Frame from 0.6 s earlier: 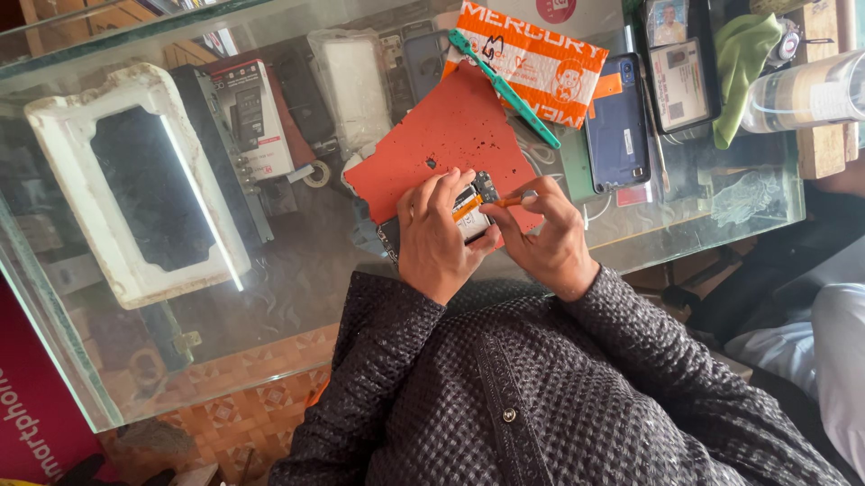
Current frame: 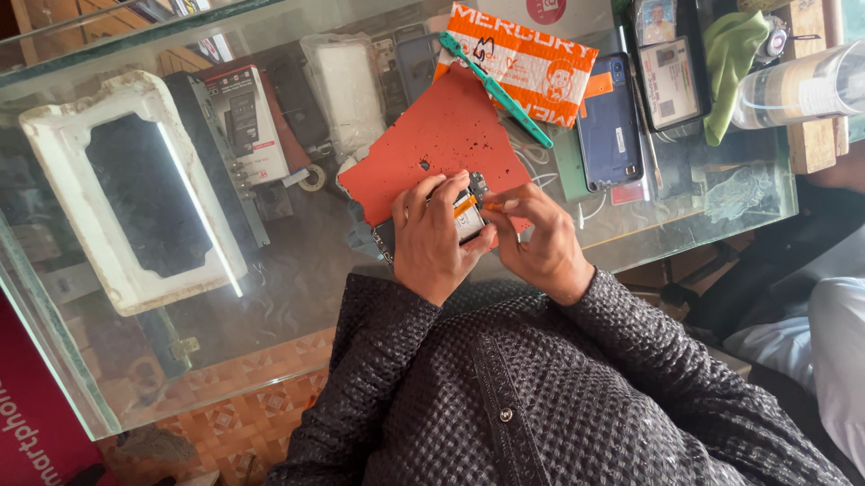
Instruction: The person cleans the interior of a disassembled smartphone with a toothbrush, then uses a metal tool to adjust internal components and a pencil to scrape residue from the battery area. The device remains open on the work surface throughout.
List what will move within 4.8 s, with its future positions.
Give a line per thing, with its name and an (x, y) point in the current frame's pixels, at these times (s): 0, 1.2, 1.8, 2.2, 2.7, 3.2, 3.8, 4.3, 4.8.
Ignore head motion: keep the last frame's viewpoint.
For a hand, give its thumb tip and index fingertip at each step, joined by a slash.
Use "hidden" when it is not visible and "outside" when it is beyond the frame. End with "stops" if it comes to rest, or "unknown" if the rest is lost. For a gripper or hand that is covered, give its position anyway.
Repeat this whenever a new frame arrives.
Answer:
orange precision screwdriver: (503, 207) (683, 126) (541, 188) (537, 197) (518, 197) (513, 175) (493, 161) (498, 168) (500, 168)
left hand: (491, 225)/(461, 178) (487, 218)/(474, 189) (489, 222)/(476, 214) (487, 220)/(473, 215) (492, 221)/(469, 201) (478, 215)/(465, 194) (508, 235)/(474, 187) (498, 232)/(477, 199) (504, 229)/(480, 191)
right hand: (493, 212)/(508, 194) (656, 137)/(719, 129) (525, 203)/(581, 172) (522, 209)/(576, 181) (512, 206)/(545, 192) (509, 184)/(539, 169) (485, 179)/(515, 150) stops

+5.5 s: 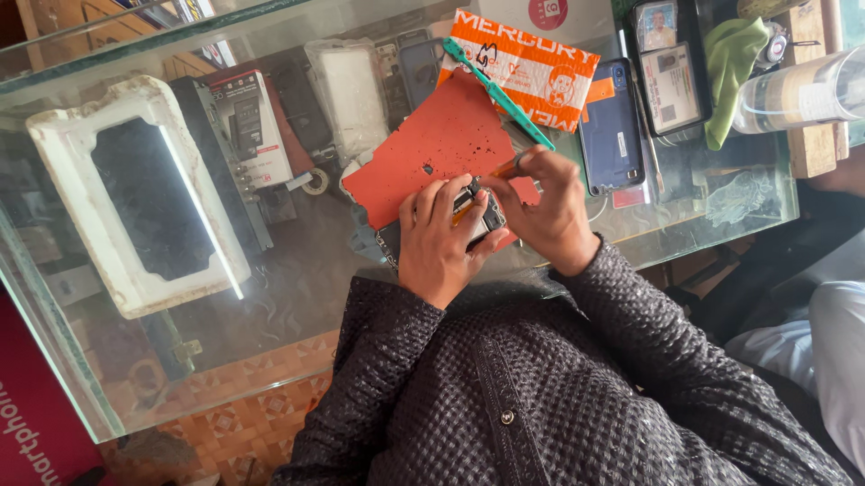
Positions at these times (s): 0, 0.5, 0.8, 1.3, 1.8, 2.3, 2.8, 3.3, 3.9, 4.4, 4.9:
orange precision screwdriver: (508, 169) (679, 80) (679, 83) (557, 176) (535, 187) (521, 213) (500, 228) (508, 189) (497, 186) stops
left hand: (501, 230)/(481, 196) (501, 232)/(483, 196) (501, 231)/(482, 196) (491, 224)/(478, 210) (489, 221)/(477, 215) (485, 224)/(472, 219) (479, 223)/(469, 215) (452, 223)/(463, 203) stops
right hand: (495, 175)/(535, 156) (664, 89)/(717, 80) (660, 93)/(715, 87) (544, 186)/(604, 160) (514, 204)/(573, 174) (504, 223)/(558, 211) (494, 232)/(519, 220) (504, 197)/(533, 181) (488, 197)/(517, 178) (481, 202)/(507, 180) (481, 199)/(514, 176)

